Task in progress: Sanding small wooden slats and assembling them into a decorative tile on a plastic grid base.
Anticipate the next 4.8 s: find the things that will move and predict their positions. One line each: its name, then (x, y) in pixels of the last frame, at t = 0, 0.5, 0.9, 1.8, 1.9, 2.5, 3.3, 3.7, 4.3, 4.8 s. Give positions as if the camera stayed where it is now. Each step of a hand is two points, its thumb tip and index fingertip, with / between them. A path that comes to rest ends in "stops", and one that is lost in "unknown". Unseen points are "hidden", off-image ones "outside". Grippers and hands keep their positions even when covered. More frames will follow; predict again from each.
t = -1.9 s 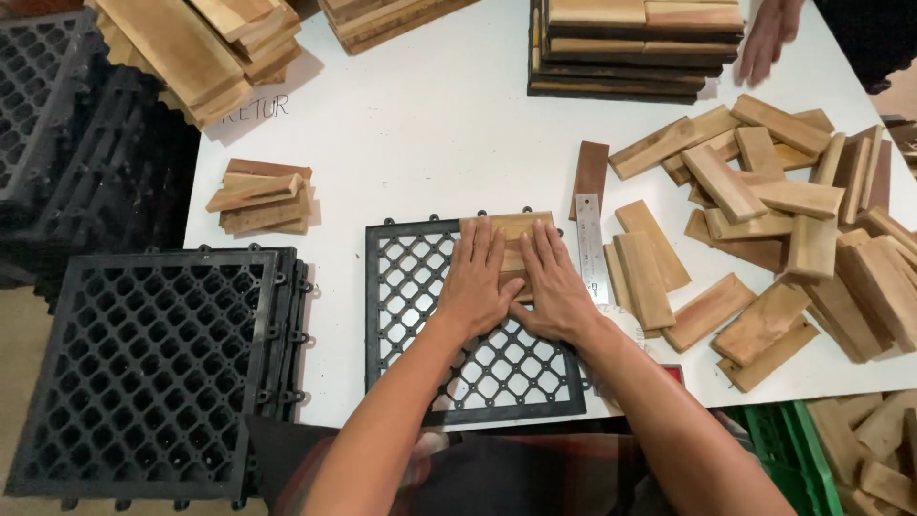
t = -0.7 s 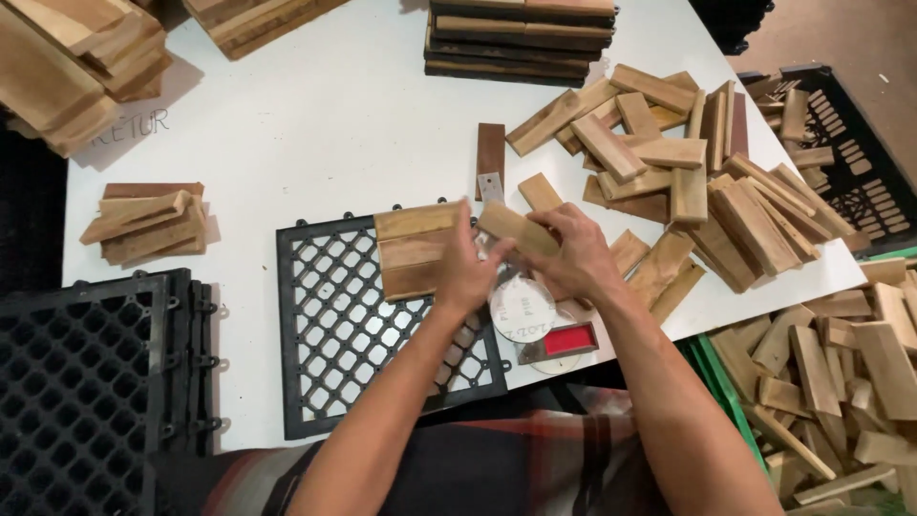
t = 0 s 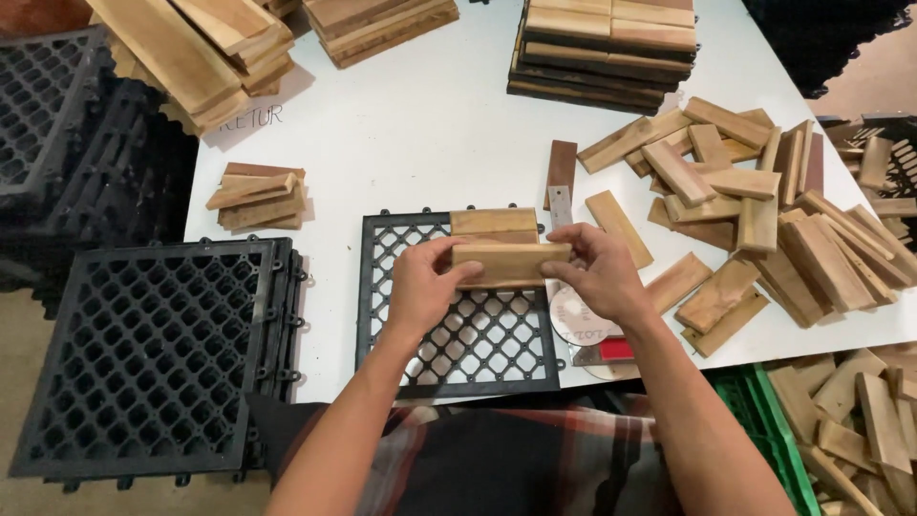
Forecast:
light tan wooden slat: (512, 262) (512, 281) (499, 305) (493, 274) (492, 255) (470, 242) (427, 263) (432, 265) (421, 263) (403, 271)
round sandpaper disc: (582, 314) (582, 314) (582, 314) (582, 314) (582, 314) (582, 314) (592, 300) (486, 298) (473, 280) (495, 282)
left hand: (482, 266)/(470, 243) (467, 297)/(470, 272) (461, 313)/(451, 298) (455, 278)/(440, 254) (446, 245)/(430, 216) (471, 238)/(476, 241) (416, 230)/(422, 254) (429, 238)/(432, 258) (416, 234)/(423, 253) (391, 241)/(403, 263)
right hand: (548, 271)/(554, 238) (551, 288)/(549, 263) (528, 314)/(547, 293) (540, 292)/(562, 260) (542, 285)/(570, 245) (486, 323)/(491, 280) (590, 293)/(597, 279) (506, 236)/(503, 275) (477, 223)/(474, 283) (509, 217)/(503, 274)

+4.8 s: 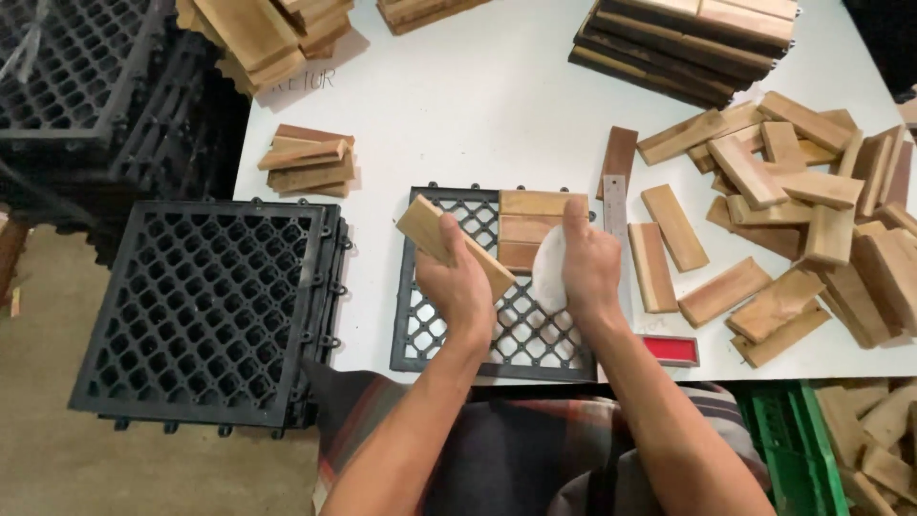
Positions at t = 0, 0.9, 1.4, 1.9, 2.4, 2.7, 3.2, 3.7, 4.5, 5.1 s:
light tan wooden slat: (456, 249) (521, 246) (537, 255) (542, 252) (541, 289) (546, 281) (543, 277) stops
round sandpaper disc: (550, 269) (588, 258) (655, 321) stops
left hand: (448, 217)/(455, 241) (533, 233)/(537, 233) (530, 227)/(546, 245) (512, 247)/(501, 210) (504, 308)/(494, 287) (513, 302)/(498, 278) (536, 281)/(501, 238) (560, 241)/(546, 199) (672, 224)/(662, 185) (748, 230)/(746, 200)
right hand: (569, 204)/(554, 262) (574, 252)/(581, 247) (639, 301)/(657, 262) (572, 296)/(584, 243) (572, 318)/(593, 281) (578, 304)/(597, 277) (536, 286)/(571, 250) (513, 301)/(563, 240) (689, 246)/(718, 214) (786, 246)/(836, 239)

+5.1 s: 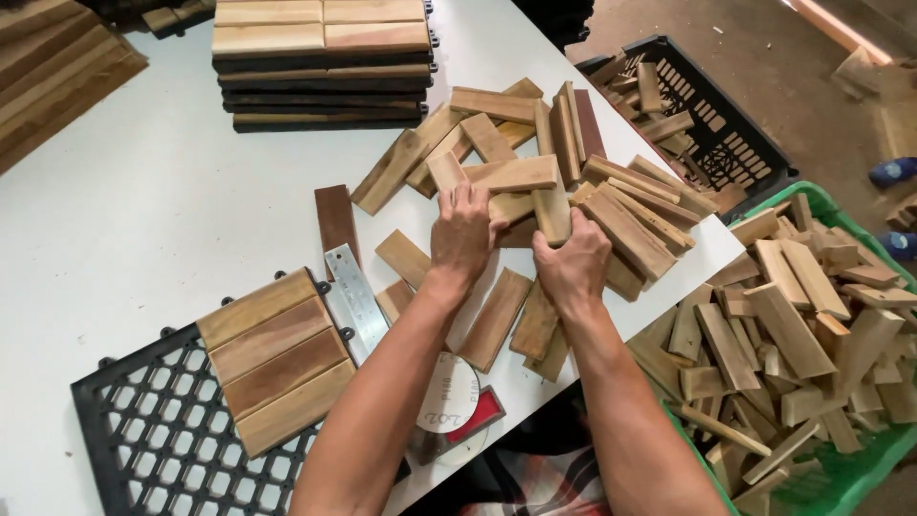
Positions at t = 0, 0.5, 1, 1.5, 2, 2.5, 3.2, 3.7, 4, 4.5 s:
olive-tan wooden slat: (552, 209) (413, 273) (247, 404) (190, 432) (209, 435) (210, 428) (294, 451) (331, 438) (322, 442) (253, 511)
pale pinkish wooden slat: (454, 185) (322, 343) (338, 410) (338, 410) (338, 410) (338, 410) (348, 349) (376, 286) (346, 316) (256, 426)
left hand: (503, 228)/(485, 202) (340, 344)/(316, 335) (250, 404)/(229, 372) (180, 436)/(167, 413) (161, 432)/(185, 416) (203, 442)/(186, 424) (269, 440)/(277, 435) (298, 436)/(300, 438) (323, 436)/(280, 440) (225, 426)/(171, 357)
right hand: (534, 235)/(570, 208) (461, 311)/(460, 245) (340, 382)/(305, 334) (314, 387)/(301, 330) (330, 344)/(312, 326) (332, 358)/(313, 329) (331, 377)/(383, 336) (377, 310)/(405, 263) (351, 343)/(379, 294) (316, 417)/(284, 364)

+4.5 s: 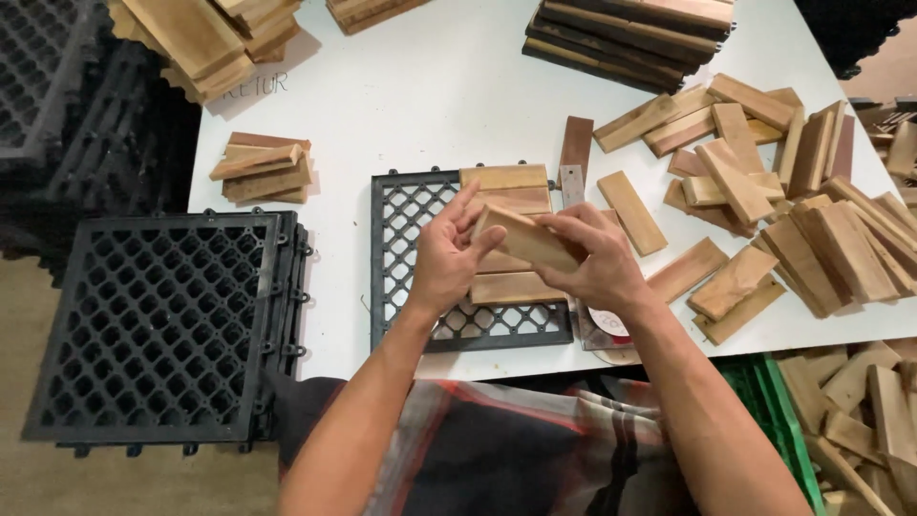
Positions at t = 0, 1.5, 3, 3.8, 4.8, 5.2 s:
pale pinkish wooden slat: (527, 241) (488, 291) (477, 271) (433, 268) (468, 289) (462, 315)
left hand: (506, 232)/(476, 178) (497, 288)/(494, 279) (484, 241)/(482, 257) (438, 234)/(446, 244) (482, 262)/(481, 264) (466, 285)/(470, 281)
right hand: (537, 268)/(539, 218) (525, 238)/(517, 220) (513, 233)/(509, 237) (498, 289)/(494, 300) (507, 246)/(508, 253) (515, 338)/(514, 339)

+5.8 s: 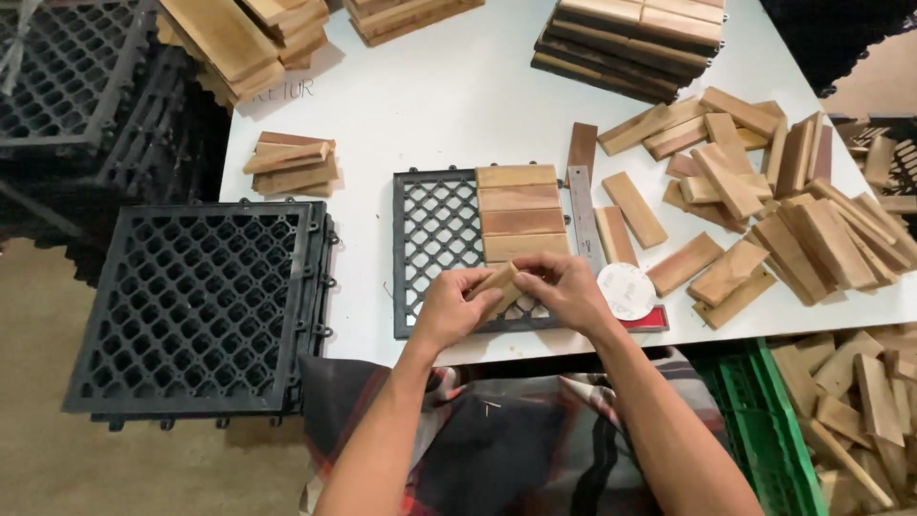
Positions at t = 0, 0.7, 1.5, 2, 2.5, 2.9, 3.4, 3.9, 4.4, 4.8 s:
round sandpaper disc: (625, 290) (620, 287) (494, 263) (462, 273) (475, 260) (465, 257) (470, 262) (479, 250) (488, 242) (478, 243)
pale pinkish wooden slat: (496, 291) (444, 263) (440, 263) (415, 260) (408, 251) (398, 247) (390, 254) (388, 259) (397, 253) (384, 244)
left hand: (503, 294)/(503, 277) (484, 256)/(468, 259) (481, 265)/(461, 260) (459, 262)/(446, 259) (443, 250)/(430, 244) (450, 255)/(433, 245) (425, 253)/(421, 246) (428, 259)/(419, 248) (438, 256)/(430, 244) (418, 247)/(410, 239)
right hand: (514, 277)/(512, 260) (587, 300)/(617, 249) (511, 279)/(492, 253) (466, 290)/(458, 268) (488, 276)/(479, 246) (465, 276)/(462, 252) (487, 278)/(462, 250) (498, 270)/(479, 240) (502, 260)/(477, 224) (484, 256)/(473, 262)

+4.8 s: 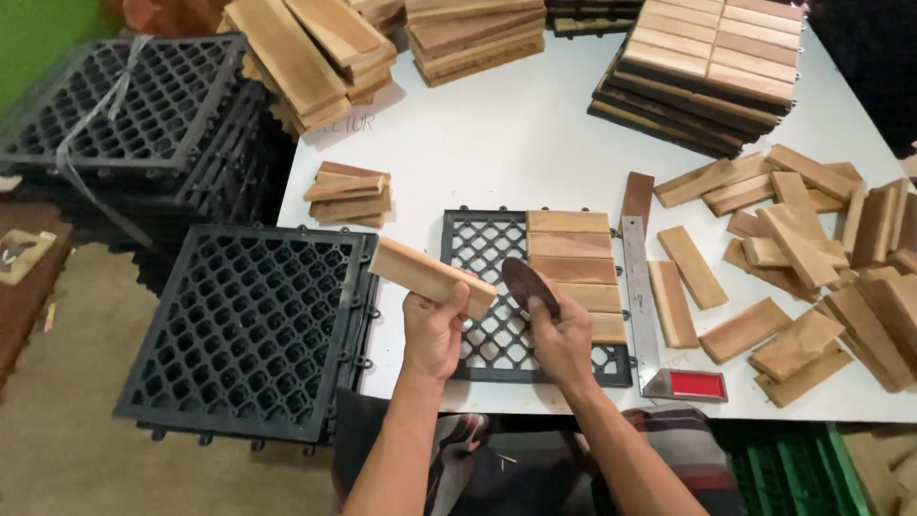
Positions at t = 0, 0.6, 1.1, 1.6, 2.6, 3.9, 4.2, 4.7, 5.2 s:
round sandpaper disc: (529, 288) (505, 308) (540, 310) (518, 352) (484, 337) (518, 322) (498, 305) (511, 302) (524, 308)
pale pinkish wooden slat: (433, 278) (460, 292) (448, 272) (440, 289) (433, 289) (428, 265) (430, 261) (430, 266) (440, 275)
left hand: (466, 285)/(458, 275) (484, 288)/(476, 281) (469, 279)/(464, 273) (451, 284)/(451, 286) (452, 284)/(446, 282) (453, 271)/(439, 254) (471, 281)/(453, 266) (454, 279)/(441, 263) (464, 285)/(457, 274)
right hand: (531, 300)/(520, 305) (505, 315)/(485, 284) (542, 313)/(525, 281) (520, 348)/(499, 337) (479, 352)/(480, 310) (529, 321)/(510, 323) (510, 317)/(491, 288) (526, 321)/(507, 284) (534, 317)/(515, 283)

